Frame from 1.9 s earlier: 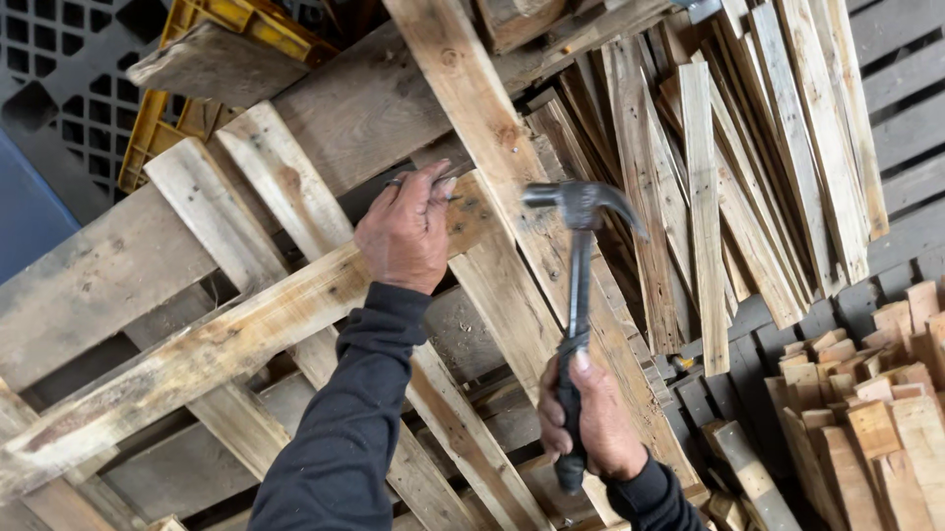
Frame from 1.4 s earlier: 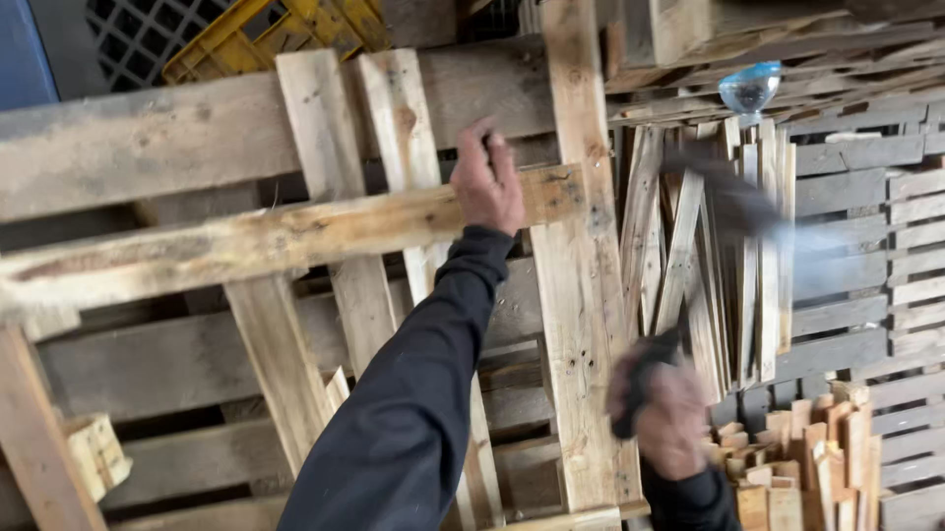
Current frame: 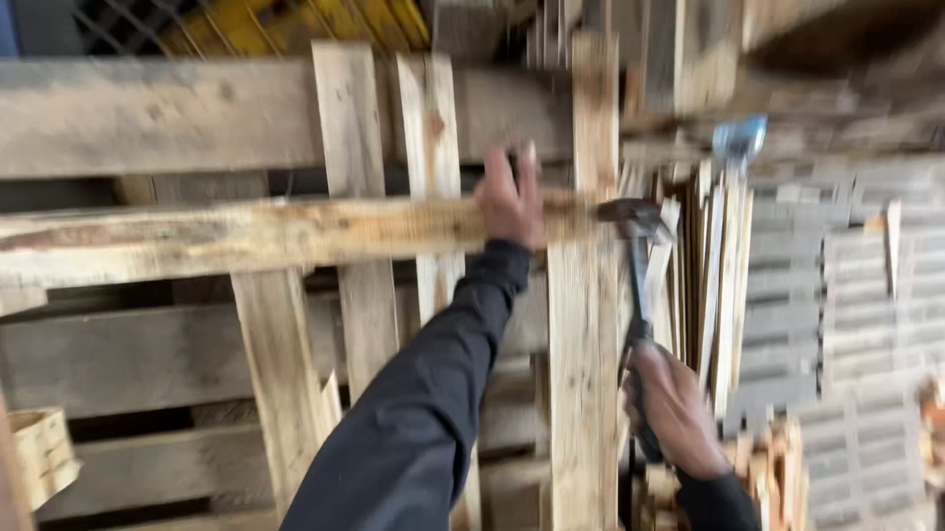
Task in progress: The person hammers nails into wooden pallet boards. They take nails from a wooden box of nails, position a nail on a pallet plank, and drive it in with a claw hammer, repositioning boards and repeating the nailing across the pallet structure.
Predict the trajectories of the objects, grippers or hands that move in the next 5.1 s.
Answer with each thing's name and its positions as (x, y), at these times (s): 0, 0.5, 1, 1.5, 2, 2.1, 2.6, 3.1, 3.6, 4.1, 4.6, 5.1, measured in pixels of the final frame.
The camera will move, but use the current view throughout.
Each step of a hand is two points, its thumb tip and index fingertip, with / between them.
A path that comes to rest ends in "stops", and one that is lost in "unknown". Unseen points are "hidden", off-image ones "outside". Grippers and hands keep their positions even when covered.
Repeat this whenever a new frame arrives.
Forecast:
claw hammer with black grip: (641, 317) (642, 291) (655, 360) (435, 333) (173, 330) (168, 317) (88, 287) outside (27, 241) (165, 276) (137, 275) (73, 344)
handful of dark nails: (512, 156) (514, 154) (490, 141) outside outside outside outside outside outside outside outside hidden
left hand: (524, 156)/(516, 146) (522, 145)/(510, 143) (498, 121)/(502, 127) outside outside outside outside outside outside outside outside outside/(14, 175)
right hand: (658, 352)/(643, 365) (640, 333)/(622, 354) (613, 375)/(598, 377) (410, 354)/(418, 360) (160, 369)/(202, 378) (159, 372)/(198, 374) (79, 369)/(138, 360) outside (24, 336)/(94, 339) (153, 323)/(196, 349) (126, 331)/(174, 351) (103, 382)/(134, 349)

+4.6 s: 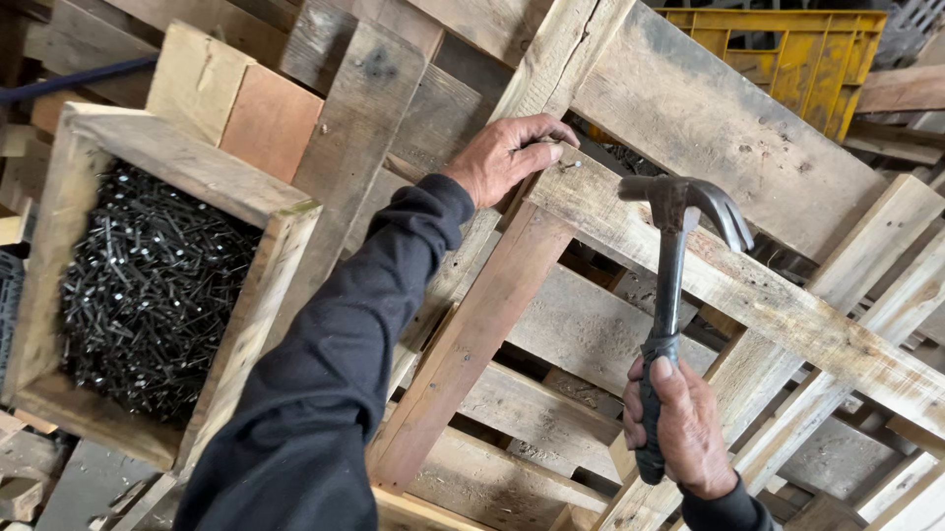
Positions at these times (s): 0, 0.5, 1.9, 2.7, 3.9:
claw hammer with black grip: (666, 307) (553, 315) (576, 268) (640, 300) outside
left hand: (560, 154)/(572, 150) (565, 143)/(578, 133) (572, 152)/(591, 135) (565, 149)/(582, 138) (511, 108)/(513, 120)
right hand: (661, 364)/(636, 378) (590, 378)/(612, 358) (608, 333)/(645, 305) (631, 352)/(622, 354) (914, 493)/(879, 388)

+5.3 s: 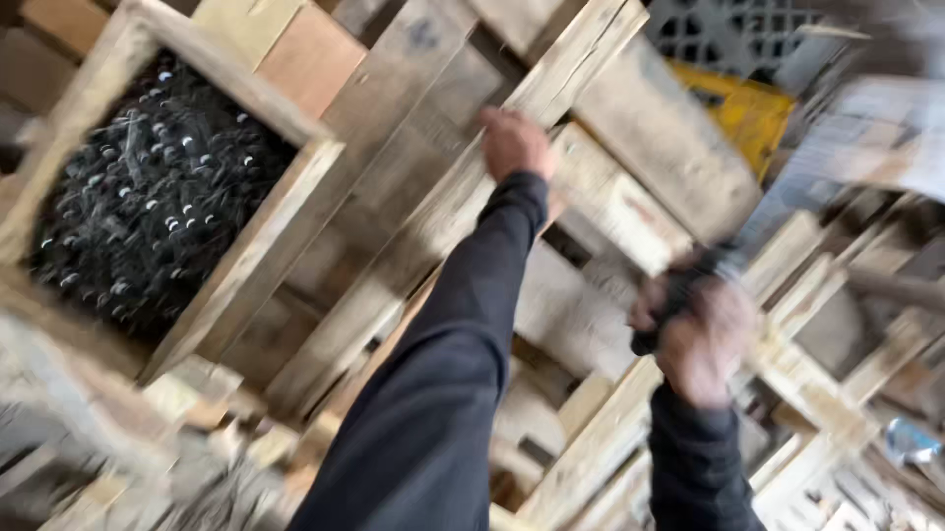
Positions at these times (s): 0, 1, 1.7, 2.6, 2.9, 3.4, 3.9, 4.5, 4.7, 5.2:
claw hammer with black grip: (753, 236) (638, 287) (601, 291) (623, 269) (905, 429) (898, 417) (893, 407) (605, 268) (731, 344) (699, 389)
handful of dark nails: hidden (492, 136) (538, 158) (516, 144) (509, 139) (503, 143) (500, 144) hidden hidden hidden
left hand: (519, 112)/(514, 121) (488, 109)/(492, 118) (565, 165)/(564, 153) (502, 126)/(497, 138) (519, 145)/(509, 136) (511, 142)/(498, 124) (510, 142)/(502, 148) (513, 134)/(504, 139) (484, 128)/(480, 145) (444, 126)/(443, 127)
right hand: (709, 289)/(677, 282) (610, 338)/(596, 334) (590, 323)/(577, 330) (628, 304)/(611, 318) (808, 387)/(769, 355) (799, 362)/(753, 346) (759, 346)/(725, 336) (611, 304)/(595, 310) (694, 396)/(659, 396) (677, 429)/(673, 437)

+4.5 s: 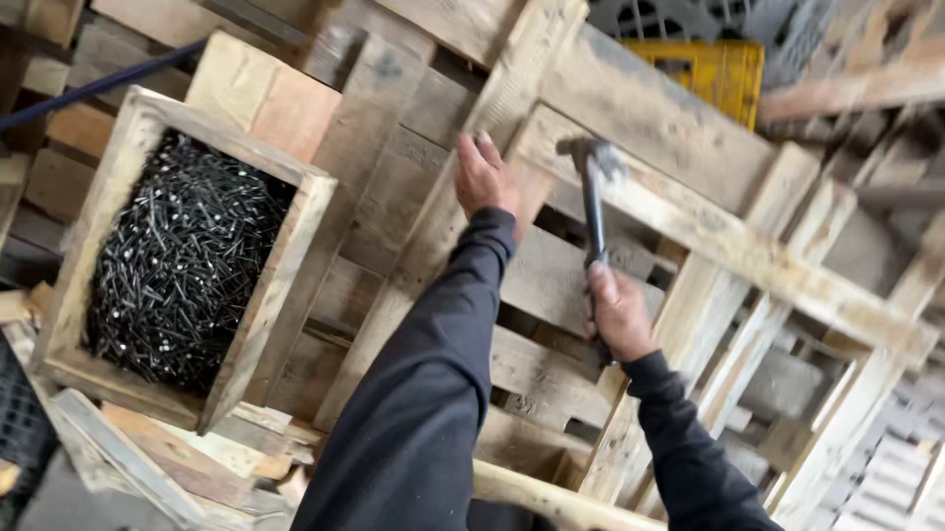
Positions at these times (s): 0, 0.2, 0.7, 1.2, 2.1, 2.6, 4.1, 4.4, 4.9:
claw hammer with black grip: (595, 236) (731, 278) (720, 334) (690, 364) (860, 376) (636, 407) (776, 372) (709, 366) (705, 372)
handful of dark nails: hidden hidden hidden (426, 164) (397, 180) (702, 185) (713, 202) (692, 218) (698, 238)
left hand: (484, 135)/(478, 142) (456, 136)/(456, 152) (421, 143)/(420, 144) (429, 165)/(431, 174) (406, 172)/(410, 173) (705, 193)/(703, 197) (723, 205)/(715, 209) (709, 226)/(703, 229) (719, 248)/(703, 249)
right hand: (608, 268)/(597, 278) (707, 336)/(676, 345) (706, 378)/(706, 388) (714, 404)/(729, 410) (828, 398)/(808, 412) (654, 450)/(669, 444) (747, 406)/(732, 408) (692, 399)/(685, 405) (689, 397)/(681, 403)

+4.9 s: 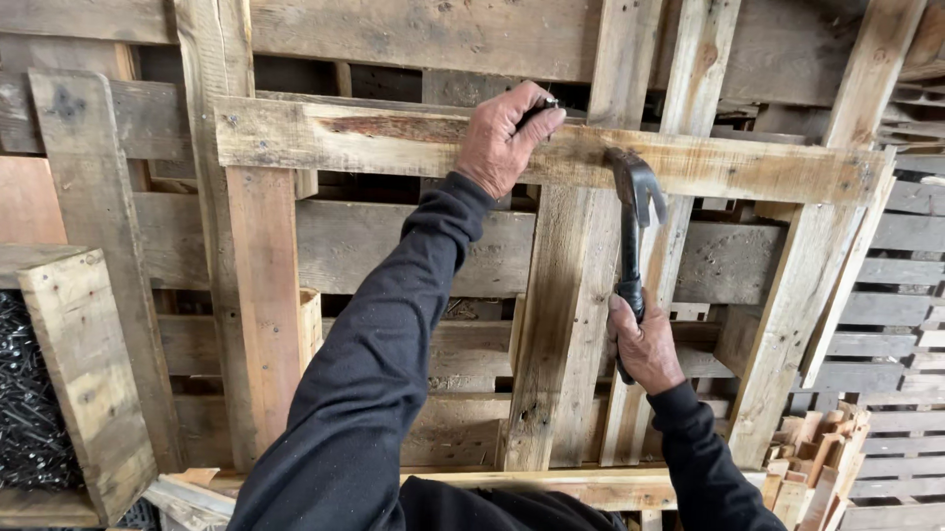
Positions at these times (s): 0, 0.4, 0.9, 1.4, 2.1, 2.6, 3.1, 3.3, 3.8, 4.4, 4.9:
claw hammer with black grip: (629, 263) (651, 259) (680, 240) (683, 244) (631, 226) (712, 364) (680, 415) (678, 408) (594, 339) (820, 301) (614, 273)
handful of dark nails: (533, 114) (534, 122) (532, 104) (529, 101) (476, 58) (478, 212) (479, 319) (480, 319) (502, 327) (505, 274) (524, 269)
single steel nail: (552, 105) (556, 115) (568, 133) (563, 138) (557, 138) hidden hidden hidden hidden hidden hidden
left hand: (560, 116)/(550, 124) (563, 126)/(558, 125) (571, 145)/(573, 127) (570, 145)/(565, 139) (489, 52)/(494, 44) (452, 94)/(455, 114) (494, 319)/(489, 321) (494, 322)/(489, 331) (513, 321)/(510, 318) (525, 268)/(526, 271) (526, 264)/(527, 267)
right hand: (613, 299)/(615, 305) (629, 306)/(628, 316) (657, 319)/(640, 313) (656, 328)/(642, 315) (614, 282)/(615, 283) (685, 432)/(660, 419) (672, 460)/(656, 463) (672, 458)/(659, 463) (593, 377)/(590, 385) (732, 394)/(713, 350) (639, 329)/(641, 334)

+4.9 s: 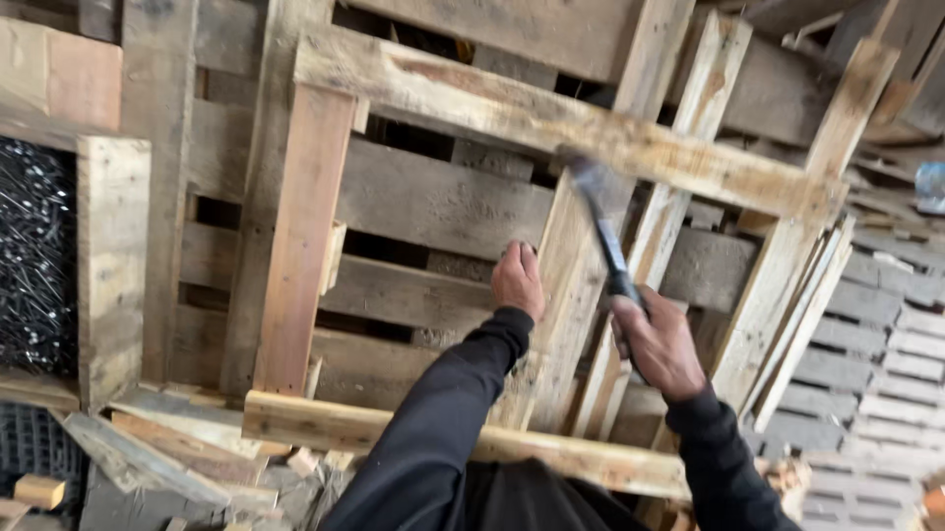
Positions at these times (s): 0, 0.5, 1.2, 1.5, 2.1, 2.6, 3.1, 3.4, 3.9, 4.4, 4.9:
claw hammer with black grip: (610, 251) (632, 214) (805, 229) (629, 215) (675, 251) (677, 248) (917, 369) (641, 249) (628, 247) (642, 244) (611, 211)
handful of dark nails: (526, 251) (523, 246) (505, 254) (525, 245) (583, 147) (576, 131) (575, 106) (553, 59) (539, 61) (540, 47) (420, 202)
left hand: (528, 245)/(528, 251) (527, 238)/(524, 242) (531, 254)/(529, 247) (531, 244)/(528, 236) (601, 155)/(597, 146) (610, 153)/(613, 142) (595, 103)/(603, 90) (569, 50)/(560, 48) (545, 54)/(551, 43) (546, 34)/(548, 31) (404, 187)/(415, 183)
right hand: (625, 299)/(625, 309) (649, 251)/(646, 264) (771, 250)/(743, 233) (656, 243)/(647, 248) (653, 292)/(641, 302) (659, 302)/(640, 307) (836, 354)/(790, 314) (647, 276)/(639, 289) (636, 271)/(628, 287) (641, 270)/(629, 286) (590, 254)/(586, 272)

